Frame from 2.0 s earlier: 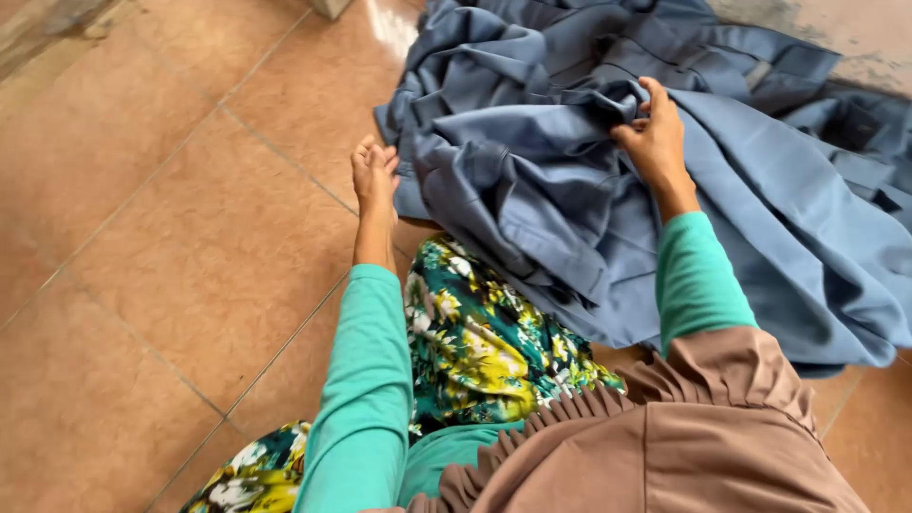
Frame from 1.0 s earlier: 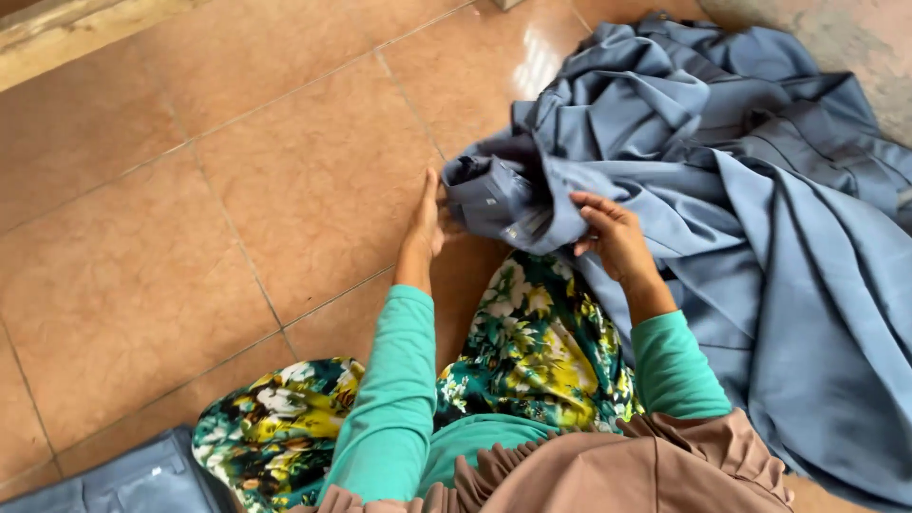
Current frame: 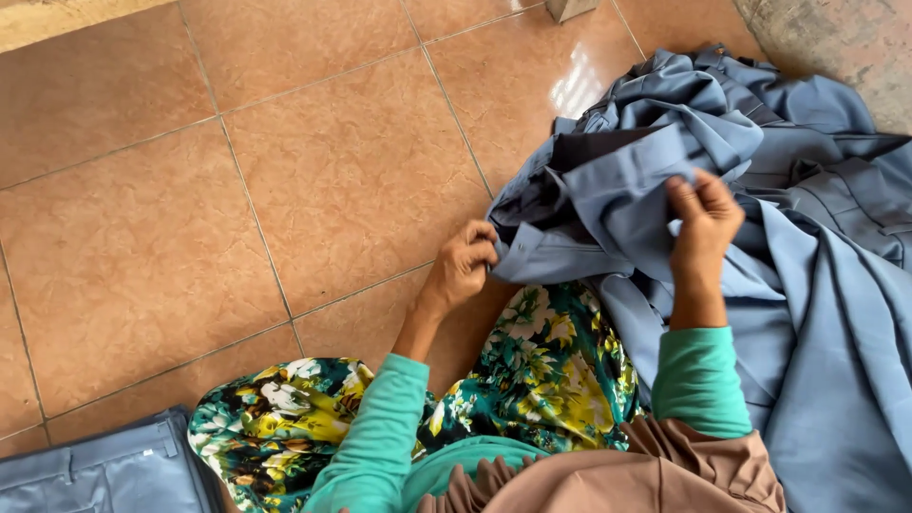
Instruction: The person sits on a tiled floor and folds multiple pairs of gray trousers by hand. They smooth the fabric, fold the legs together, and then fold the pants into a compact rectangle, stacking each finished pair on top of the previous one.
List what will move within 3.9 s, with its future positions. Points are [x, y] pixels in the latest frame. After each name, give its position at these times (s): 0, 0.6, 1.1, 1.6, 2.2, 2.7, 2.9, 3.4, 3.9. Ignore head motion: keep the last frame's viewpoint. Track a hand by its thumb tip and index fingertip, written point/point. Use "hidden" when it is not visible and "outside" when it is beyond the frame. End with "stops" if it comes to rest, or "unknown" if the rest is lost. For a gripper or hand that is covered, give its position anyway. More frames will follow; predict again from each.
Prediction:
blue-gray trousers: [641, 235] [627, 247] [643, 253] [638, 264] [655, 256] [605, 224] [568, 248] [492, 205] [406, 234]
left hand: [484, 258]/[493, 268] [491, 245]/[478, 242] [483, 241]/[476, 240] [464, 205]/[451, 218] [487, 138]/[486, 114] [380, 158]/[393, 147] [346, 173]/[354, 157] [255, 184]/[257, 167] [196, 318]/[163, 343]
right hand: [677, 180]/[683, 173] [596, 171]/[596, 140] [578, 201]/[581, 199] [496, 242]/[494, 237] [590, 251]/[598, 242] [585, 233]/[586, 232] [487, 292]/[514, 269] [444, 215]/[452, 216] [387, 275]/[383, 267]

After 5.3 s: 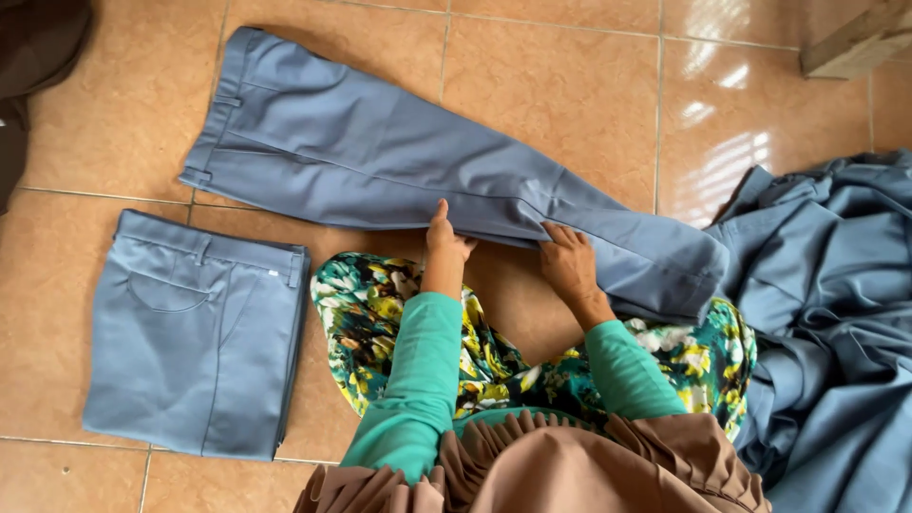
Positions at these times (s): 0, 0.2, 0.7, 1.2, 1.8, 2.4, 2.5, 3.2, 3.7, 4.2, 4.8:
blue-gray trousers: [449, 171] [453, 159] [450, 66] [428, 163] [433, 162] [435, 161] [434, 163] [443, 160] [455, 161] [477, 164] [529, 175]
left hand: [445, 188]/[451, 211] [424, 179]/[433, 202] [325, 43]/[352, 45] [360, 195]/[339, 211] [465, 252]/[471, 239] [456, 230]/[456, 228] [459, 240]/[457, 239] [473, 243]/[472, 237] [569, 209]/[571, 191] [621, 190]/[620, 159] [594, 264]/[590, 236]
right hand: [544, 244]/[542, 245] [572, 263]/[574, 259] [715, 139]/[690, 120] [626, 273]/[608, 270] [627, 258]/[649, 252] [629, 252]/[633, 253] [625, 259]/[632, 256] [659, 259]/[681, 245] [677, 264]/[704, 254] [748, 254]/[758, 243] [830, 204]/[831, 173]

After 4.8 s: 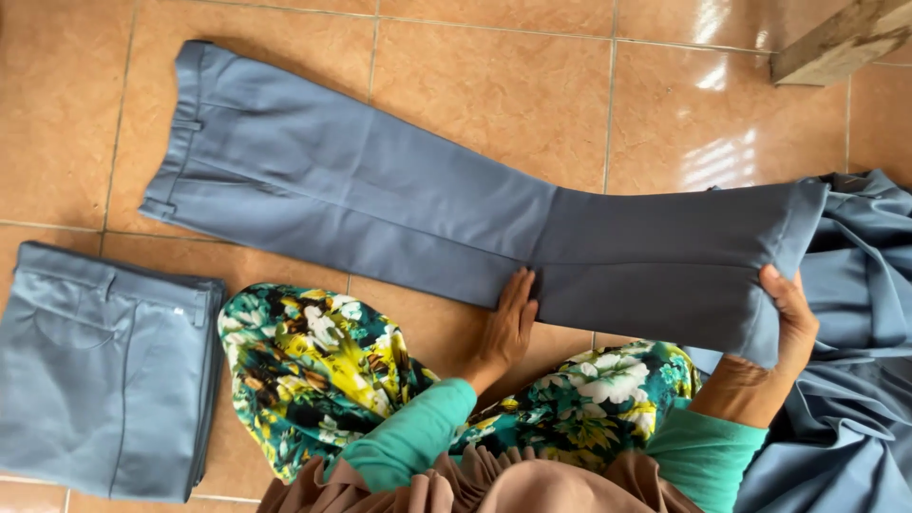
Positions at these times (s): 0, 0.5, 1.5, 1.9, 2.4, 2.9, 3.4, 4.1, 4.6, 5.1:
blue-gray trousers: [456, 214] [402, 212] [388, 209] [394, 200] [407, 206] [400, 215] [465, 228] [466, 236] [485, 232] [485, 237]
left hand: [533, 305]/[531, 273] [567, 340]/[554, 314] [505, 332]/[504, 326] [479, 216]/[481, 192] [442, 209]/[428, 178] [431, 258]/[423, 228] [490, 267]/[482, 248] [531, 332]/[547, 314] [523, 330]/[527, 333] [404, 260]/[388, 232]
right hand: [764, 272]/[774, 229] [529, 194]/[548, 165] [396, 235]/[422, 196] [504, 207]/[515, 185] [579, 229]/[611, 214] [576, 276]/[608, 254] [640, 264]/[662, 237] [416, 232]/[439, 200] [498, 254]/[520, 226] [487, 272]/[508, 242]

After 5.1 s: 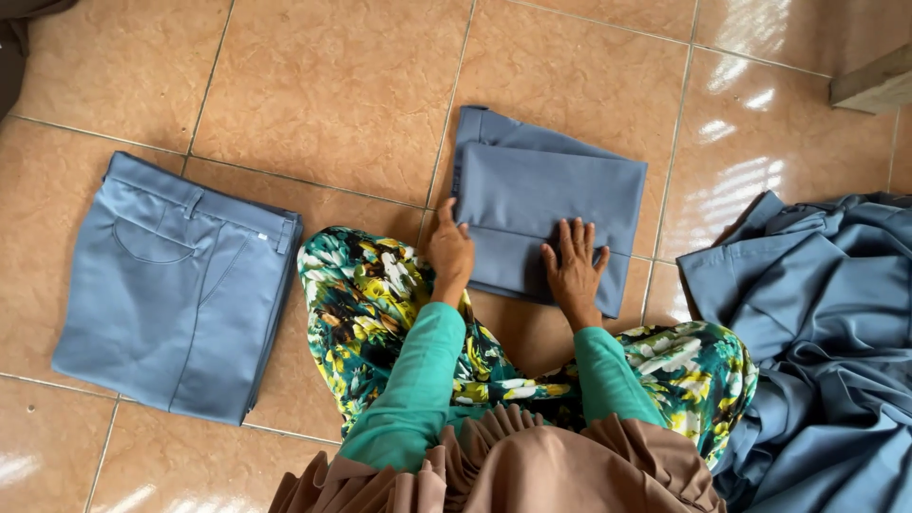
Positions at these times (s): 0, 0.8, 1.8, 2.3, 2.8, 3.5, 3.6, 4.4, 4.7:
blue-gray trousers: [544, 214] [530, 215] [526, 217] [532, 226] [504, 236] [553, 174] [557, 172] [544, 201] [552, 203]
left hand: [462, 227]/[451, 199] [489, 217]/[476, 190] [486, 215]/[473, 188] [468, 244]/[429, 231] [469, 255]/[467, 248] [554, 263]/[552, 292] [558, 245]/[557, 269] [458, 243]/[435, 228] [535, 257]/[544, 229]
right hand: [542, 247]/[563, 222] [588, 234]/[616, 214] [582, 246]/[600, 224] [532, 325]/[565, 265] [557, 318]/[551, 266] [579, 249]/[578, 244] [578, 253]/[579, 245] [592, 279]/[610, 266] [584, 252]/[602, 231]

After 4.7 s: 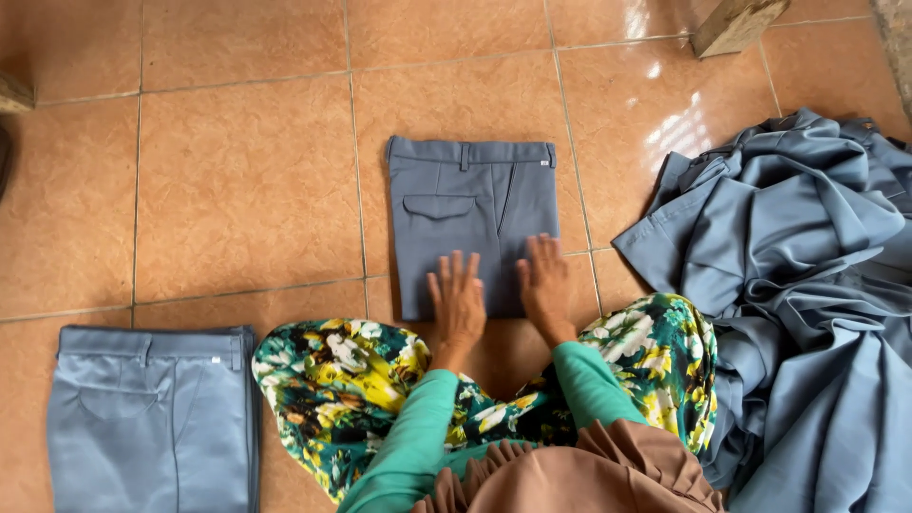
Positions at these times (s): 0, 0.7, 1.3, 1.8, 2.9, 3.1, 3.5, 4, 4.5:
blue-gray trousers: [475, 228] [478, 229] [479, 233] [477, 239] [319, 247] [193, 298] [159, 435] [170, 438] [160, 445]
left hand: [476, 283]/[475, 254] [476, 235]/[465, 205] [481, 261]/[484, 268] [511, 300]/[502, 311] [264, 320]/[263, 300] [141, 409]/[136, 391] [201, 512]/outside outside [179, 489]/[123, 506]
right hand: [522, 262]/[530, 238] [498, 234]/[514, 204] [544, 232]/[560, 200] [522, 288]/[531, 285] [367, 175]/[370, 153] [228, 222]/[227, 191] [216, 379]/[219, 326] [226, 371]/[218, 338] [211, 387]/[177, 366]

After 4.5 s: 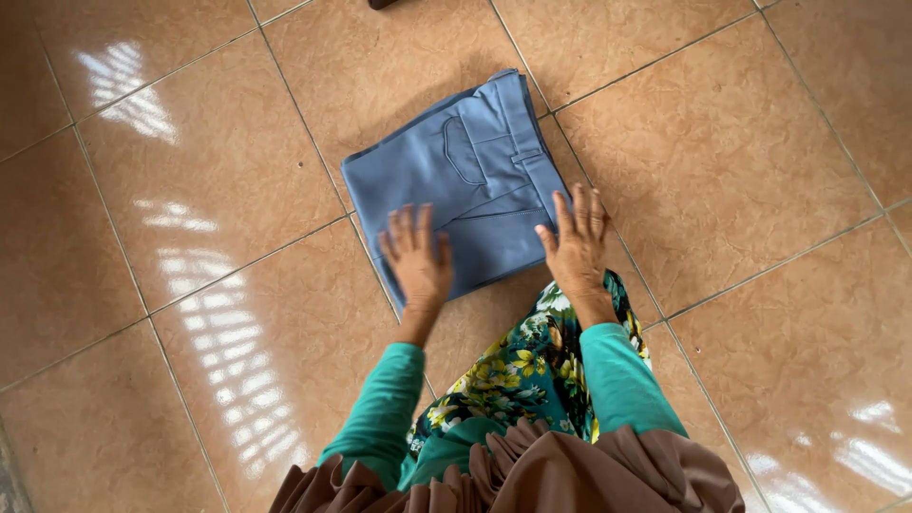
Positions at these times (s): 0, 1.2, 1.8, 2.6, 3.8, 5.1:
left hand: [444, 237]/[428, 205] [627, 245]/[636, 212] [739, 356]/[764, 329] outside outside outside
right hand: [539, 225]/[555, 193] [629, 254]/[665, 228] [729, 368]/[779, 365] outside outside outside

